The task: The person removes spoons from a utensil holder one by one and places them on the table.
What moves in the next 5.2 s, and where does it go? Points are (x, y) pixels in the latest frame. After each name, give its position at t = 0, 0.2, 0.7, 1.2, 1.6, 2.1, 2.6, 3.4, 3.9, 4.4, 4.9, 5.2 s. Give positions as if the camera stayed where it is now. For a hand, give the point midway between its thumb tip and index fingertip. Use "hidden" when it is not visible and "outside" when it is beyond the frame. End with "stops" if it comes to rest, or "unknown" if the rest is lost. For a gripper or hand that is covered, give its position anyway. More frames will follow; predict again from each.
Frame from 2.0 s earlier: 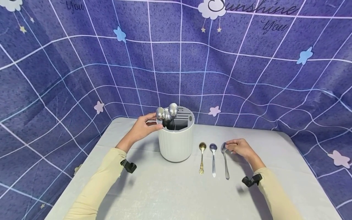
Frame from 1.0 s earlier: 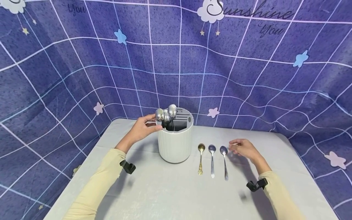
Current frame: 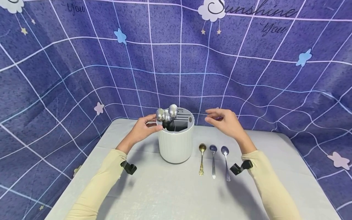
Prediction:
long silver spoon: (173, 113) (173, 113) (173, 113) (172, 113) (173, 113) (173, 114) (173, 113) (174, 106) (180, 99) (199, 98) (215, 105) (223, 107)
right hand: (201, 116) (194, 112) (178, 106) (171, 109) (171, 111) (170, 111) (171, 109) (173, 95) (180, 83) (198, 80) (216, 87) (224, 92)

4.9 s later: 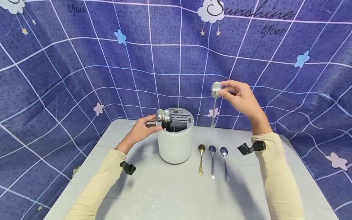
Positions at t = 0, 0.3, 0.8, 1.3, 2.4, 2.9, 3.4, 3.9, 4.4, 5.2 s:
long silver spoon: (215, 105) (223, 107) (236, 116) (241, 128) (238, 152) (239, 158) (238, 159) (237, 162) (238, 163) (235, 152)
right hand: (215, 88) (223, 92) (233, 102) (238, 113) (236, 136) (235, 142) (235, 144) (233, 148) (235, 150) (236, 138)

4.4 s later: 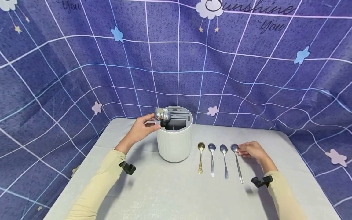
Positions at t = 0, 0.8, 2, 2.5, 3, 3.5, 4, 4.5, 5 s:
long silver spoon: (238, 162) (234, 151) stops
right hand: (234, 148) (235, 136) (181, 109) (166, 110) (164, 112) (165, 115) (167, 117) (167, 117) (168, 113)

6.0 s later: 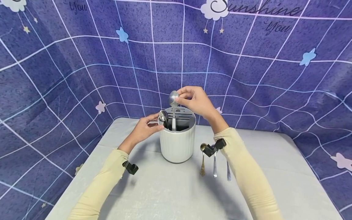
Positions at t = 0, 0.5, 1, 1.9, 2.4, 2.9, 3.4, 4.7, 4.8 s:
white-handled spoon: (174, 110) (176, 105) (189, 101) (220, 120) (234, 130) (242, 136) (251, 142) (256, 159) (256, 160)
right hand: (172, 98) (173, 89) (187, 84) (216, 103) (229, 112) (238, 118) (246, 123) (248, 143) (248, 144)

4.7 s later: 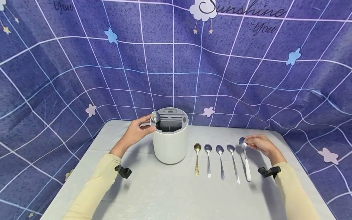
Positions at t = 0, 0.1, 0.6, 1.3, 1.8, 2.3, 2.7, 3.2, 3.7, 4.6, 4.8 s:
right hand: (240, 141) (240, 142) (238, 145) (238, 147) (243, 146) (237, 129) (223, 117) (199, 108) (173, 108) (155, 113) (154, 116)

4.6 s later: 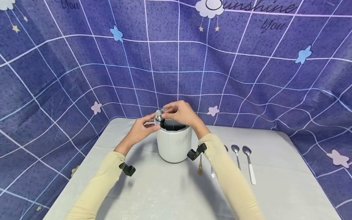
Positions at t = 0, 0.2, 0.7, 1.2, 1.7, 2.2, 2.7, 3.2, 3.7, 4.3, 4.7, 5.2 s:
yellow-handled spoon: (159, 116) (160, 116) (162, 116) (165, 117) (167, 114) (168, 111) (169, 105) (179, 98) (197, 99) (216, 107) (227, 113) (240, 122)
right hand: (159, 112) (158, 114) (160, 117) (161, 113) (163, 105) (164, 98) (165, 90) (177, 81) (196, 81) (217, 90) (228, 97) (241, 106)

